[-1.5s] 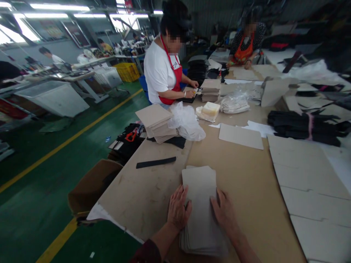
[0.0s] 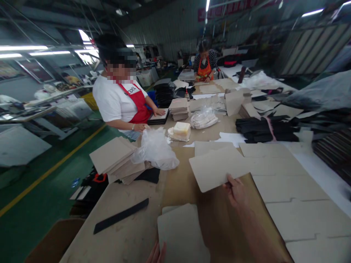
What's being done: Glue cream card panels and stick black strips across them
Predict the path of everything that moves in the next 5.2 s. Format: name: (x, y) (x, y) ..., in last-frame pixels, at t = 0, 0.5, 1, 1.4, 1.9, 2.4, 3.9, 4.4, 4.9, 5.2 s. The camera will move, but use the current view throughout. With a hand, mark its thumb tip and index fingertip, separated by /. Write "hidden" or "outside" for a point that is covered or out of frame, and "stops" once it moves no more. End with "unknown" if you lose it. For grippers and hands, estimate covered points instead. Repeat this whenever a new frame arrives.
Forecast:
stack of cream card panels: hidden hidden (183, 253) outside outside outside (184, 255) outside outside outside
cream card panel: hidden hidden hidden outside outside outside (223, 187) stops
right hand: (226, 175)/(228, 179) (221, 173)/(221, 173) (222, 180)/(222, 184) (203, 246)/(204, 234) (200, 254)/(204, 235) (195, 253)/(198, 261) (226, 195)/(229, 200) (208, 256)/(212, 249) outside/(177, 262) outside

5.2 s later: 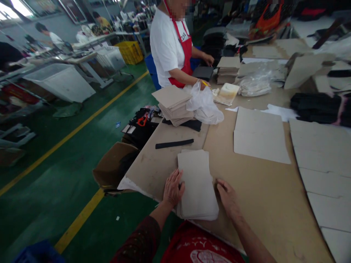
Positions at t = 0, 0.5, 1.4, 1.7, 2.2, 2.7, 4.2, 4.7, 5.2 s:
stack of cream card panels: (196, 185) (194, 186) (188, 189) (195, 182) (194, 180) (195, 186) (196, 183) (195, 183) (196, 186)
cream card panel: (196, 184) (192, 185) (215, 173) (265, 165) (269, 163) (259, 158) stops
cream card panel: hidden hidden hidden hidden hidden (196, 185) (255, 186) (260, 186) (266, 185)
right hand: (218, 185)/(216, 181) (208, 187)/(208, 182) (228, 174)/(223, 177) (270, 172)/(267, 172) (260, 173)/(260, 176) (256, 175)/(252, 181) (267, 189)/(261, 188) unknown

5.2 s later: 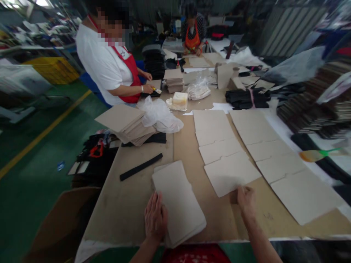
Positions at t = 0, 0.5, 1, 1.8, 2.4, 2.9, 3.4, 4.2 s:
stack of cream card panels: (179, 203) (177, 203) (177, 204) (176, 204) (175, 207) (168, 192) (178, 199) (176, 204)
cream card panel: hidden (176, 203) (176, 203) (174, 203) (171, 206) (198, 195) (242, 199) (239, 199)

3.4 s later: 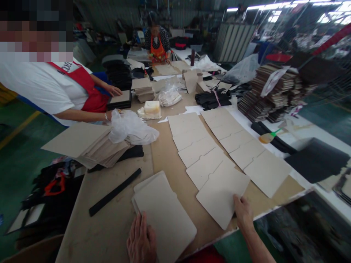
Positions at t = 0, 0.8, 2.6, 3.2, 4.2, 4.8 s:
stack of cream card panels: (163, 216) (163, 221) (135, 230) (139, 223) (140, 232) (139, 235)
cream card panel: (223, 194) (221, 194) (220, 200) (222, 195) (223, 193) (223, 193)
left hand: (149, 227)/(143, 214) (148, 228)/(144, 213) (121, 237)/(122, 221) (118, 237)/(118, 220) (121, 238)/(121, 222) (121, 241)/(121, 223)
right hand: (235, 195)/(233, 198) (235, 199)/(241, 198) (160, 225)/(159, 211) (225, 212)/(225, 205) unknown

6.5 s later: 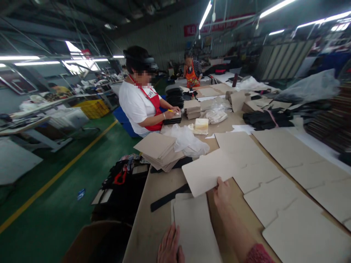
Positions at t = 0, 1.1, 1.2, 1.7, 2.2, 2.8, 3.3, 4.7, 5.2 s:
stack of cream card panels: (195, 230) (199, 251) (196, 250) (192, 244) outside outside outside (167, 247) outside
cream card panel: hidden hidden hidden (188, 248) outside outside outside (204, 188) (201, 191)
left hand: (175, 247)/(178, 229) (178, 251)/(180, 229) (178, 251)/(179, 229) (175, 253)/(171, 231) (179, 256)/(178, 247) outside/(159, 260) outside/(159, 259) (155, 259)/(155, 259) outside/(158, 258)

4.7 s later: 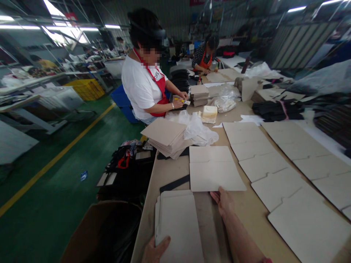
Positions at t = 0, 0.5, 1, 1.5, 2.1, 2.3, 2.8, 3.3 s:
stack of cream card panels: (178, 226) (181, 248) (181, 248) (165, 249) (178, 248) (172, 252) (169, 260) (167, 261)
cream card panel: hidden (181, 250) (182, 249) (186, 251) (223, 207) (222, 208) stops
left hand: (169, 237)/(167, 236) (170, 242)/(169, 235) (171, 243)/(169, 237) (169, 239)/(168, 236) (169, 244)/(167, 237) (163, 249)/(162, 243) (156, 258)/(156, 247) (157, 258)/(156, 248)
right hand: (218, 186)/(218, 187) (199, 226)/(200, 221) (193, 233)/(194, 224) (201, 228)/(201, 227) (230, 220)/(232, 220) (231, 221)/(232, 223) (187, 244)/(188, 234) (182, 247)/(181, 243)

